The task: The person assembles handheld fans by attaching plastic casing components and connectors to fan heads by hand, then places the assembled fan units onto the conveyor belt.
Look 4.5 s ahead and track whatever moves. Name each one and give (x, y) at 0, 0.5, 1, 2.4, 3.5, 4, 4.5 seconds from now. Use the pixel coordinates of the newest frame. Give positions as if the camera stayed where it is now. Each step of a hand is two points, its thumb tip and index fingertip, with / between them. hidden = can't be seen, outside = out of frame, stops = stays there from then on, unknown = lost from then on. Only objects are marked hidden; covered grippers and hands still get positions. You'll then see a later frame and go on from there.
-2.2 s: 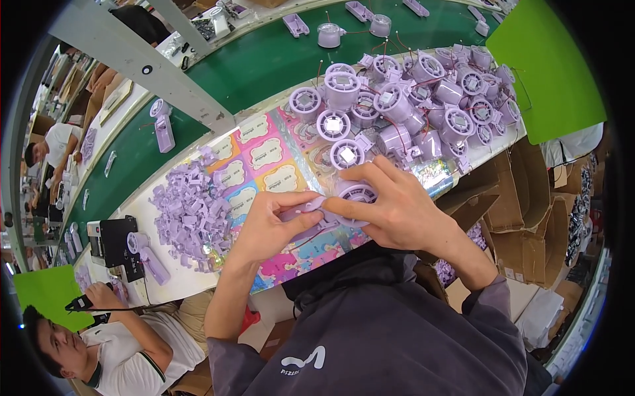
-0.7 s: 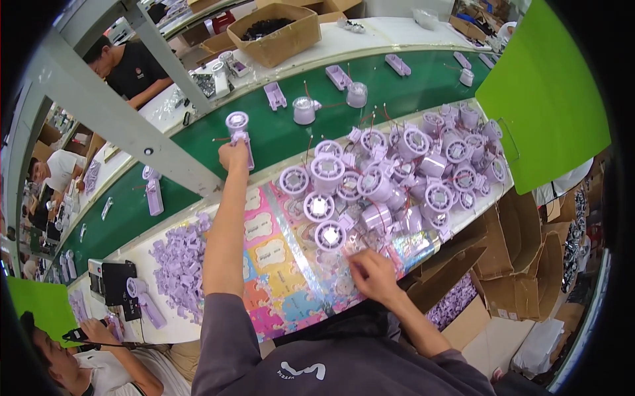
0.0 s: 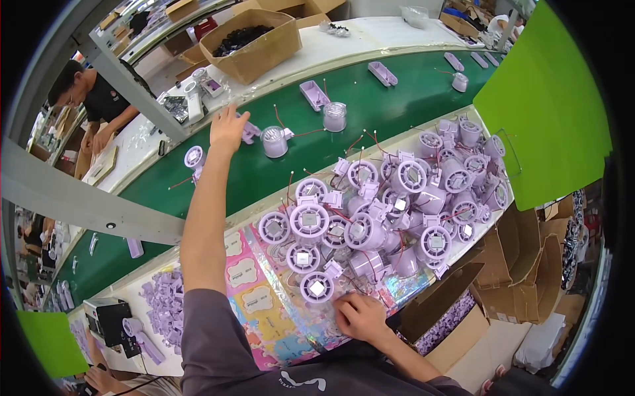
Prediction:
purple handle casing: (248, 131) (231, 208) (254, 312) (265, 335) (217, 182) (194, 195) (194, 195)
purple fan head with wires: (309, 223) (309, 223) (307, 213) (288, 352) (197, 156) (164, 189) (164, 189)
purple fan head with wires: (275, 142) (275, 142) (275, 142) (275, 142) (275, 142) (215, 185) (244, 369)
left hand: (234, 131)/(246, 115) (230, 193)/(228, 171) (252, 310)/(240, 287) (285, 332)/(281, 306) (208, 164)/(200, 168) (245, 172)/(237, 152) (253, 319)/(264, 310)
right hand: (340, 309)/(338, 305) (342, 305)/(341, 302) (300, 227)/(310, 192) (314, 336)/(289, 328) (332, 310)/(330, 308) (332, 310)/(331, 307) (221, 299)/(211, 298)

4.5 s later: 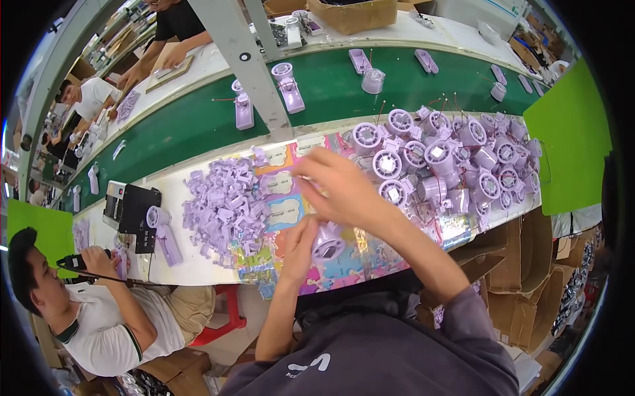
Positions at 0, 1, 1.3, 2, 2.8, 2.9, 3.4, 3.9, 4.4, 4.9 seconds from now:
purple fan head with wires: (326, 244) (307, 242) (317, 243) (329, 246) (336, 245) (338, 232) (405, 234) (398, 237) (406, 236) (435, 214)
purple handle casing: (359, 60) (359, 60) (359, 60) (359, 60) (359, 60) (359, 60) (359, 60) (319, 66) (381, 74) (383, 203)
small purple connector: hidden (324, 214) (334, 213) (338, 230) (342, 228) (335, 214) hidden hidden hidden hidden
left hand: (314, 224)/(326, 219) (309, 234)/(314, 221) (316, 237)/(321, 222) (325, 234)/(324, 225) (330, 234)/(331, 226) (329, 226)/(331, 215) (310, 67)/(319, 57) (298, 76)/(312, 61) (358, 93)/(353, 68) (372, 226)/(389, 189)
right hand: (306, 180)/(297, 175) (330, 229)/(320, 221) (338, 232)/(339, 220) (338, 239)/(339, 223) (345, 247)/(351, 226) (344, 254)/(357, 223) (378, 246)/(400, 222) (374, 252)/(389, 226) (379, 247)/(402, 221) (414, 228)/(433, 192)

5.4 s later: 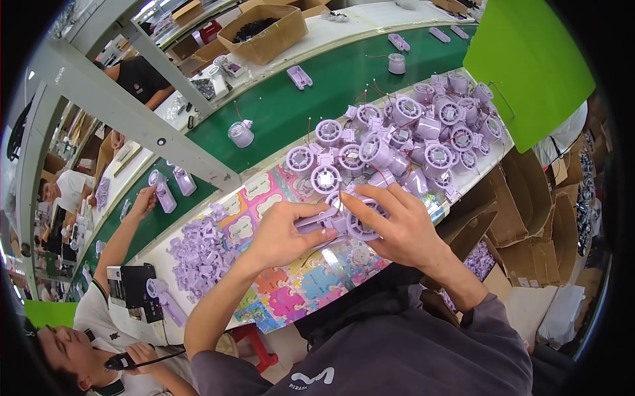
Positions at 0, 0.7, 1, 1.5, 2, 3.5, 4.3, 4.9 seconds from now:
purple fan head with wires: (365, 218) (266, 101) (224, 120) stops
purple handle casing: (317, 223) (272, 124) (237, 135) stops
purple fan head with wires: (241, 134) (241, 134) (241, 134) (244, 138) (282, 300) (297, 283) (368, 236) (372, 232)
purple handle casing: (299, 76) (299, 76) (299, 76) (299, 76) (299, 76) (299, 76) (299, 76) (265, 105)
small purple connector: hidden hidden hidden hidden hidden (295, 258) (377, 228) (381, 225)
left hand: (333, 236)/(330, 212) (268, 115)/(267, 124) (257, 114)/(250, 105) (258, 142)/(242, 133) (274, 283)/(276, 277) (287, 268)/(288, 262) (287, 129)/(289, 115) (261, 111)/(265, 95)
right hand: (370, 230)/(346, 194) (354, 243)/(354, 238) (356, 241)/(355, 236) (358, 240)/(358, 236) (254, 235)/(242, 224) (298, 265)/(291, 254) (358, 256)/(364, 218) (364, 256)/(364, 219)

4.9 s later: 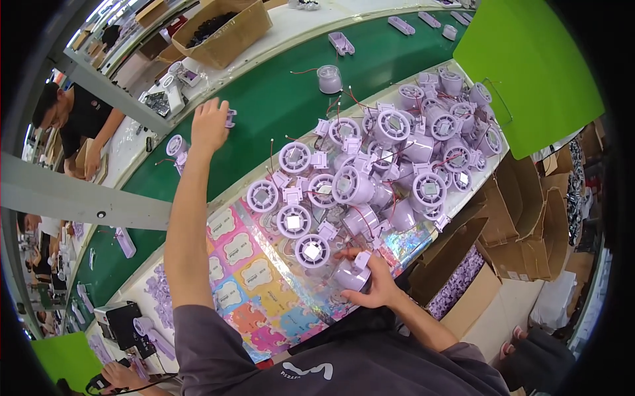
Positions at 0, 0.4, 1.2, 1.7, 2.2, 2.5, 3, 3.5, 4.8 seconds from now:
purple fan head with wires: (351, 274) (350, 275) (336, 272) (341, 262) (334, 272) (332, 269) (335, 266) (356, 251) (185, 136)
purple handle casing: (226, 118) (252, 214) (253, 300) (271, 306) (276, 318) (274, 317) (274, 313) (279, 296) (197, 166)
purple fan head with wires: (329, 79) (329, 79) (329, 79) (329, 79) (329, 79) (329, 79) (329, 79) (329, 79) (264, 112)
small purple connector: (362, 259) (355, 276) (308, 305) (302, 292) (294, 301) hidden hidden hidden hidden
left hand: (222, 125)/(225, 107) (271, 221)/(255, 184) (274, 301)/(253, 268) (294, 306)/(268, 279) (296, 319)/(279, 286) (296, 312)/(283, 285) (295, 307)/(290, 282) (306, 290)/(307, 259) (278, 121)/(267, 99)
right hand: (344, 294)/(343, 253) (339, 295)/(346, 259) (345, 304)/(314, 293) (336, 297)/(313, 284) (335, 308)/(299, 296) (333, 309)/(289, 296) (335, 304)/(282, 300) (347, 290)/(311, 278) (335, 268)/(335, 265)

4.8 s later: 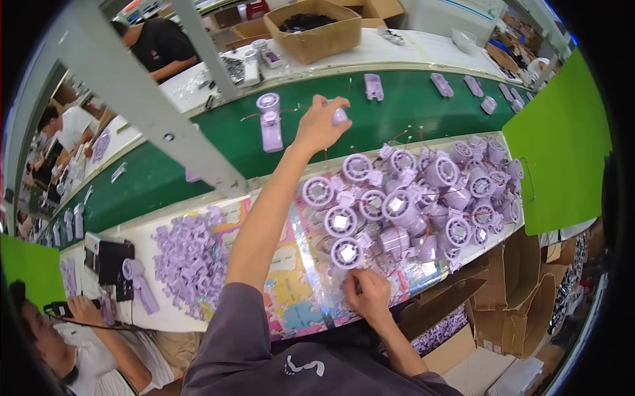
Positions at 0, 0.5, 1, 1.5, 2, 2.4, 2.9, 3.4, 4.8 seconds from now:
purple fan head with wires: (338, 117) (244, 299) (248, 318) (252, 299) (265, 318) (286, 325) (301, 333) (357, 307) (369, 296)
purple handle casing: (373, 87) (373, 87) (373, 87) (373, 87) (373, 87) (373, 87) (373, 87) (373, 87) (319, 244)
small purple connector: hidden hidden hidden (274, 272) (295, 279) (302, 297) (308, 302) (348, 298) (362, 290)
left hand: (347, 130)/(344, 107) (285, 285)/(260, 257) (246, 291)/(255, 279) (240, 278)/(258, 269) (254, 299)/(263, 277) (295, 300)/(291, 294) (294, 303)/(293, 303) (314, 273)/(330, 259) (320, 259)/(324, 221)
right hand: (350, 278)/(352, 274) (315, 270)/(312, 265) (240, 236)/(228, 223) (282, 288)/(275, 283) (295, 292)/(294, 274) (300, 310)/(297, 292) (310, 314)/(310, 296) (336, 310)/(359, 284) (349, 301)/(370, 278)

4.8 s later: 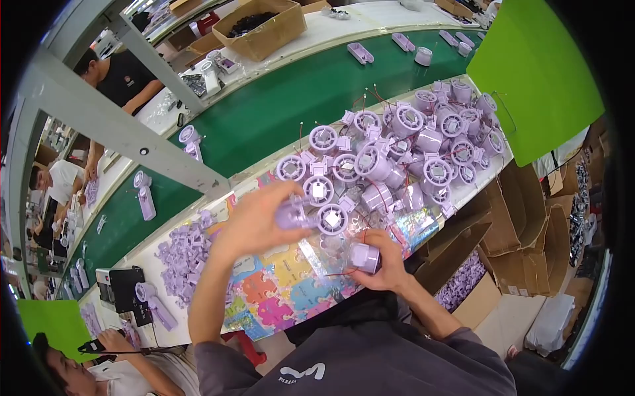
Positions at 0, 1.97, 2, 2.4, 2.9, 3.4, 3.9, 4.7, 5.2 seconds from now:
purple fan head with wires: (363, 257) (238, 115) (235, 113) (217, 123) stops
purple handle casing: (295, 214) (247, 140) (245, 138) (224, 149) stops
purple handle casing: (360, 53) (360, 53) (360, 53) (360, 53) (323, 67) (261, 203) (268, 276) (276, 272) (278, 280)
purple fan head with wires: (331, 219) (331, 219) (331, 219) (331, 219) (331, 219) (331, 219) (331, 219) (333, 218) (341, 268)
small purple connector: hidden hidden hidden hidden hidden hidden (213, 214) (284, 235) (284, 235)
left hand: (305, 232)/(300, 195) (244, 126)/(235, 128) (241, 125)/(227, 123) (313, 67)/(317, 54) (319, 93)/(314, 89) (279, 215)/(263, 213) (289, 269)/(268, 259) (291, 272)/(273, 259) (288, 286)/(274, 257)
right hand: (349, 269)/(361, 240) (340, 258)/(341, 253) (341, 258)/(342, 254) (339, 264)/(345, 260) (339, 262)/(346, 261) (344, 249)/(345, 248) (221, 221)/(216, 209) (329, 229)/(340, 206) (353, 276)/(339, 257)

